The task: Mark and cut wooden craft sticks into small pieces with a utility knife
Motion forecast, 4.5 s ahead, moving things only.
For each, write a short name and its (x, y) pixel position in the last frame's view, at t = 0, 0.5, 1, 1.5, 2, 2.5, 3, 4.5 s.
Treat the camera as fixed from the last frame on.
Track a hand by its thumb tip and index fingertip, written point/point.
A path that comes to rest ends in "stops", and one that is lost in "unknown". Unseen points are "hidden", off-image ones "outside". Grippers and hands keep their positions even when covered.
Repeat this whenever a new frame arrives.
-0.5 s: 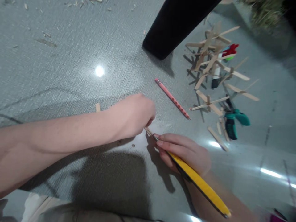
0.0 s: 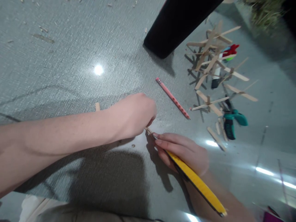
yellow and black utility knife: (186, 171) (181, 172) (175, 173) (176, 177) (179, 195) (180, 199) (184, 206) (225, 160)
thin wooden craft stick piece: hidden (149, 130) (147, 129) (148, 130) (166, 137) (162, 137) (169, 120) (145, 129)
right hand: (158, 147)/(155, 153) (158, 146)/(150, 145) (155, 145)/(151, 144) (153, 143)/(151, 146) (157, 161)/(158, 167) (160, 164)/(161, 172) (163, 173)/(163, 181) (170, 134)/(168, 134)

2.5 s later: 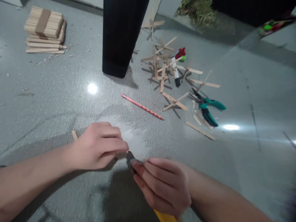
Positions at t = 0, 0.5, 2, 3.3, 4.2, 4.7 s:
yellow and black utility knife: (155, 205) (157, 211) (183, 158) hidden (156, 165) (154, 169)
thin wooden craft stick piece: (127, 150) (130, 135) (123, 143) (126, 140) stops
left hand: (120, 146)/(126, 154) (117, 130)/(121, 134) (123, 151)/(134, 134) (125, 148)/(136, 132) stops
right hand: (135, 174)/(141, 182) (138, 182)/(141, 191) (141, 144)/(138, 144) unknown

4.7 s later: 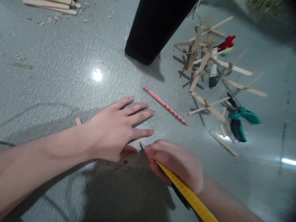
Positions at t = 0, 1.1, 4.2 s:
yellow and black utility knife: (180, 188) (191, 184) hidden
right hand: (149, 149)/(163, 177) (153, 153)/(148, 163) unknown

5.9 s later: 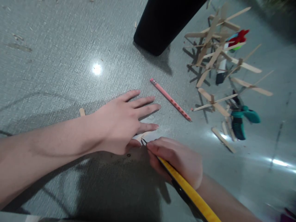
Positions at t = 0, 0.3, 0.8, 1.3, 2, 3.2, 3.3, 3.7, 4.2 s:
yellow and black utility knife: (183, 185) (189, 183) (186, 184) (181, 189) (181, 187) (184, 186) (193, 186) stops
right hand: (152, 153)/(145, 153) (154, 149)/(146, 156) (151, 147)/(160, 170) (151, 153)/(149, 169) (151, 151)/(152, 170) (150, 150)/(149, 163) (155, 150)/(149, 153) (155, 149)/(147, 156) (155, 149)/(147, 156)

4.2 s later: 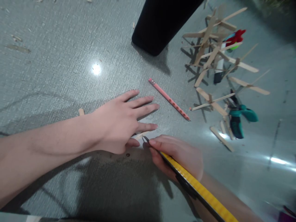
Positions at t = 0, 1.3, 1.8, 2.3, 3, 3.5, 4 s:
right hand: (153, 148)/(146, 156) (153, 147)/(150, 159) (151, 148)/(145, 153) (152, 147)/(146, 152) (152, 148)/(144, 146) (153, 146)/(164, 174) (151, 148)/(144, 155)

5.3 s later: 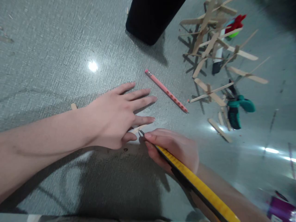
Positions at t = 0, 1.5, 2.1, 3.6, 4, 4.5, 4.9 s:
yellow and black utility knife: (190, 178) (189, 176) (188, 176) hidden (183, 181) (189, 178) (185, 183)

